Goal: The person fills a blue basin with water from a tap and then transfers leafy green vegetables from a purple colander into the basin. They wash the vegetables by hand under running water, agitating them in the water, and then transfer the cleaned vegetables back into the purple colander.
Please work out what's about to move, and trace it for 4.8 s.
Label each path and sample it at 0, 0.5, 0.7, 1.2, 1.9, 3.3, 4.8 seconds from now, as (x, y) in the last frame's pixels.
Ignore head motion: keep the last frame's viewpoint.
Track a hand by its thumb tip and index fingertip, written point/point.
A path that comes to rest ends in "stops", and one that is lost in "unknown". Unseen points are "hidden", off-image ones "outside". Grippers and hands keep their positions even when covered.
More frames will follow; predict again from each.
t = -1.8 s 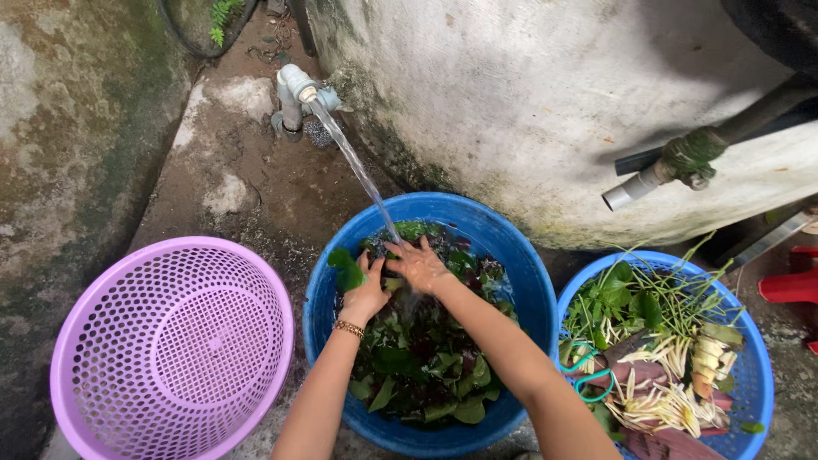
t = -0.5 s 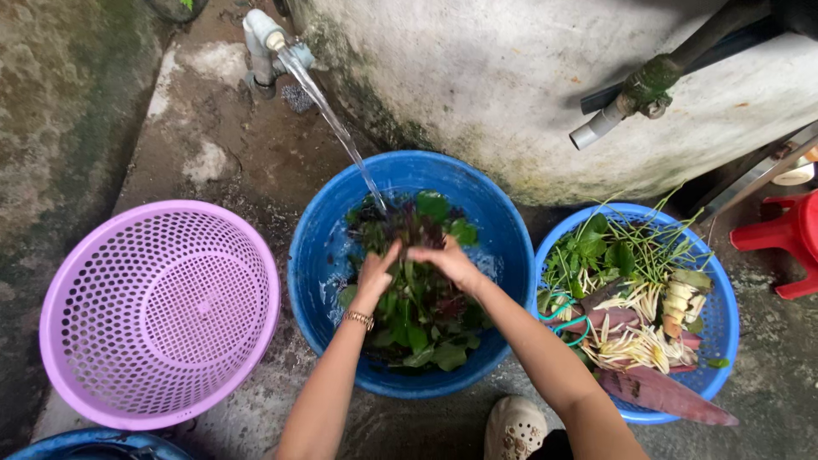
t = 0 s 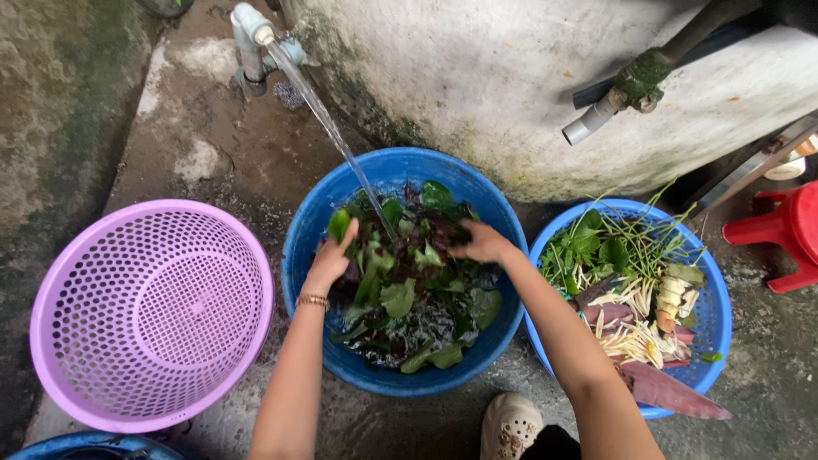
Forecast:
left hand: (349, 238)/(344, 234) (402, 309)/(400, 309) (411, 315)/(414, 313) (400, 269)/(377, 251) (399, 272)/(377, 259) (393, 288)/(394, 249) (367, 251)/(340, 234)
right hand: (453, 253)/(464, 217) (432, 350)/(435, 305) (424, 336)/(421, 303) (415, 257)/(414, 220) (405, 297)/(403, 255) (407, 294)/(423, 281) (431, 263)/(464, 223)

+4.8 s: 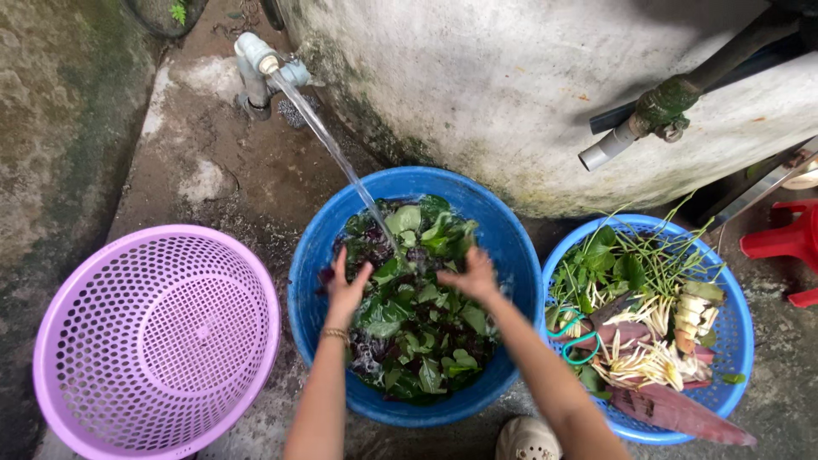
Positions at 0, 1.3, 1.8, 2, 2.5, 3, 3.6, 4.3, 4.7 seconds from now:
left hand: (372, 265)/(344, 247) (421, 300)/(399, 276) (414, 255)/(384, 237) (394, 262)/(369, 232) (397, 277)/(384, 249) (399, 307)/(395, 262) (404, 309)/(390, 268) (403, 313)/(387, 284) (404, 318)/(388, 282)
right hand: (438, 276)/(471, 233) (417, 310)/(412, 278) (420, 252)/(433, 226) (438, 248)/(445, 226) (423, 316)/(406, 293) (423, 303)/(425, 264) (431, 291)/(420, 272) (372, 258)/(363, 248) (368, 246)/(351, 234)

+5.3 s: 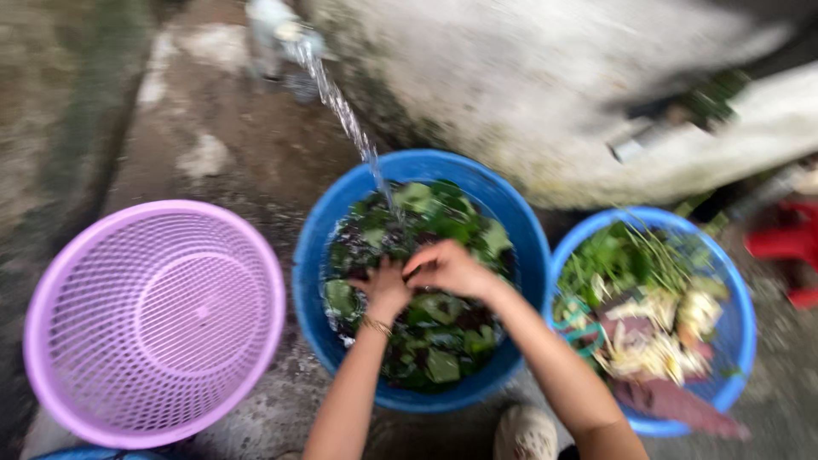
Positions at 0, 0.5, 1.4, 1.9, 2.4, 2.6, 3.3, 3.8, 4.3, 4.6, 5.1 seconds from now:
pile of green and purple leaves: (419, 286) (399, 280) (398, 274) (407, 280) (401, 282) (401, 280) (406, 265) (400, 282) (407, 273) (409, 263) (401, 269)
left hand: (411, 290)/(400, 262) (410, 256)/(392, 230) (334, 255)/(312, 246) (377, 272)/(382, 264) (349, 270)/(313, 259) (371, 298)/(372, 306) (386, 268)/(381, 251) (353, 267)/(326, 261) (402, 295)/(400, 289) (396, 233)/(390, 258) (391, 237)/(375, 209)
right hand: (415, 282)/(408, 272) (612, 240)/(601, 227) (449, 261)/(464, 217) (391, 266)/(402, 245) (478, 305)/(475, 265) (445, 328)/(445, 283) (449, 263)/(452, 242) (463, 309)/(472, 265) (408, 337)/(410, 311) (411, 263)/(411, 242) (409, 267)/(428, 230)

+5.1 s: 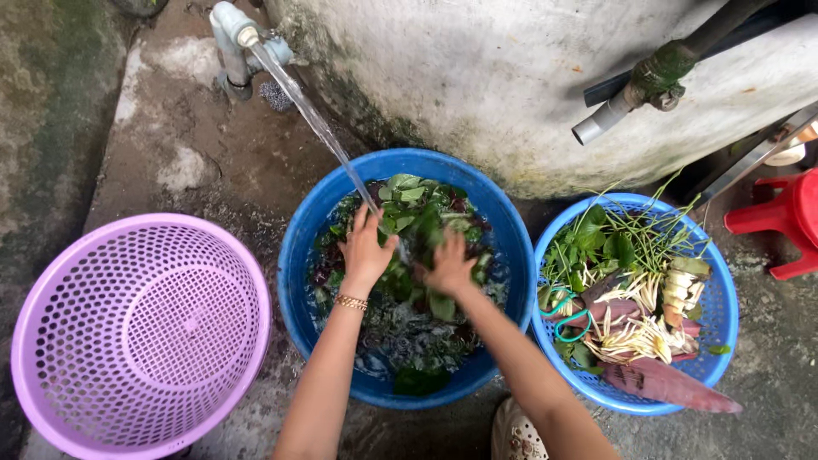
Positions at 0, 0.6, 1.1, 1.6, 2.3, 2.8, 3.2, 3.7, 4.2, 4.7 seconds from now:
pile of green and purple leaves: (406, 271) (417, 275) (414, 279) (416, 292) (414, 285) (413, 279) (412, 289) (410, 284) (417, 293) (416, 294)
handful of green leaves: hidden hidden hidden hidden hidden hidden hidden hidden (401, 266) (386, 247)
left hand: (397, 239)/(382, 211) (397, 304)/(391, 273) (357, 245)/(337, 224) (349, 248)/(329, 254) (383, 245)/(346, 231) (383, 262)/(387, 255) (398, 246)/(365, 226) (375, 277)/(365, 257) (380, 268)/(365, 257) (366, 223)/(376, 208)
right hand: (415, 269)/(435, 233) (426, 304)/(421, 270) (446, 222)/(467, 197) (382, 290)/(366, 260) (430, 253)/(454, 215) (369, 275)/(377, 267) (423, 250)/(444, 219) (416, 285)/(400, 264) (420, 254)/(424, 240) (384, 243)/(384, 217)

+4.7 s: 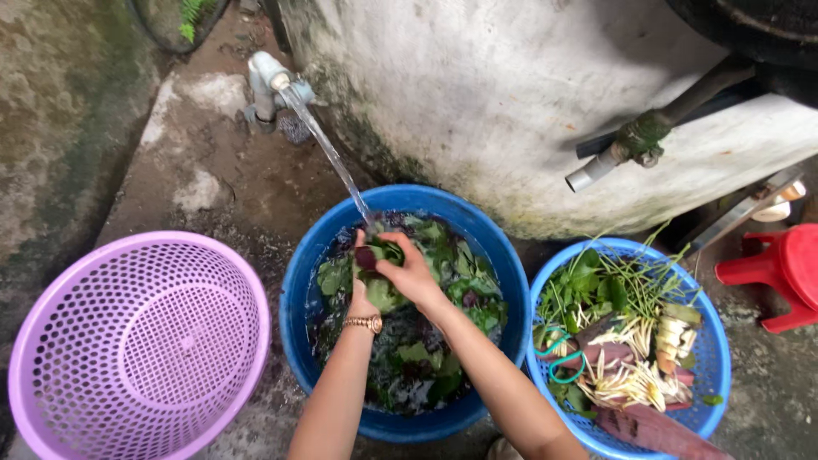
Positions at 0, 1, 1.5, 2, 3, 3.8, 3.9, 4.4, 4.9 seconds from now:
handful of green leaves: (381, 266) (381, 248) (392, 253) (379, 252) (405, 250) (397, 256) (408, 250) (392, 256) (382, 255)
left hand: (362, 241)/(373, 227) (367, 238)/(379, 227) (366, 236)/(380, 236) (356, 246)/(376, 236) (379, 229)/(379, 223) (372, 233)/(388, 230) (397, 226)/(401, 225) (372, 243)/(368, 237) (352, 242)/(375, 239)
right hand: (379, 261)/(380, 236) (375, 246)/(385, 224) (403, 242)/(401, 233) (382, 242)/(387, 234) (427, 234)/(422, 233) (425, 237)/(409, 242) (424, 242)/(399, 248) (405, 235)/(406, 234) (380, 243)/(393, 219)

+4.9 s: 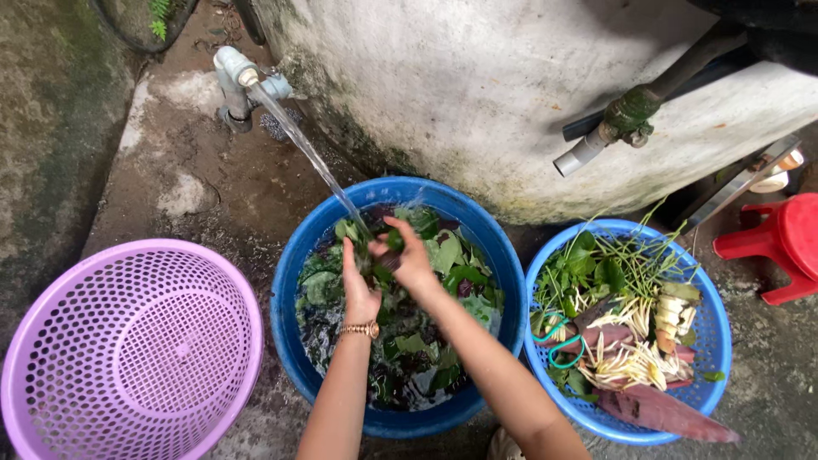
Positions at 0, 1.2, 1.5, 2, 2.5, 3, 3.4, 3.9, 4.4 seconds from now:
handful of green leaves: (376, 256) (381, 246) (372, 251) (386, 243) (395, 254) (382, 260) (255, 273) (186, 326) (205, 317)
left hand: (345, 243)/(368, 239) (359, 247)/(373, 233) (359, 250)/(370, 238) (374, 239)/(380, 229) (374, 238)/(383, 234) (371, 247)/(376, 243) (244, 256)/(241, 246) (218, 291)/(213, 295) (323, 252)/(317, 243)
right hand: (373, 244)/(386, 219) (364, 249)/(382, 230) (353, 262)/(371, 236) (395, 238)/(399, 229) (393, 255)/(397, 231) (400, 246)/(396, 243) (367, 259)/(360, 262) (362, 269)/(355, 269) (446, 253)/(461, 230)

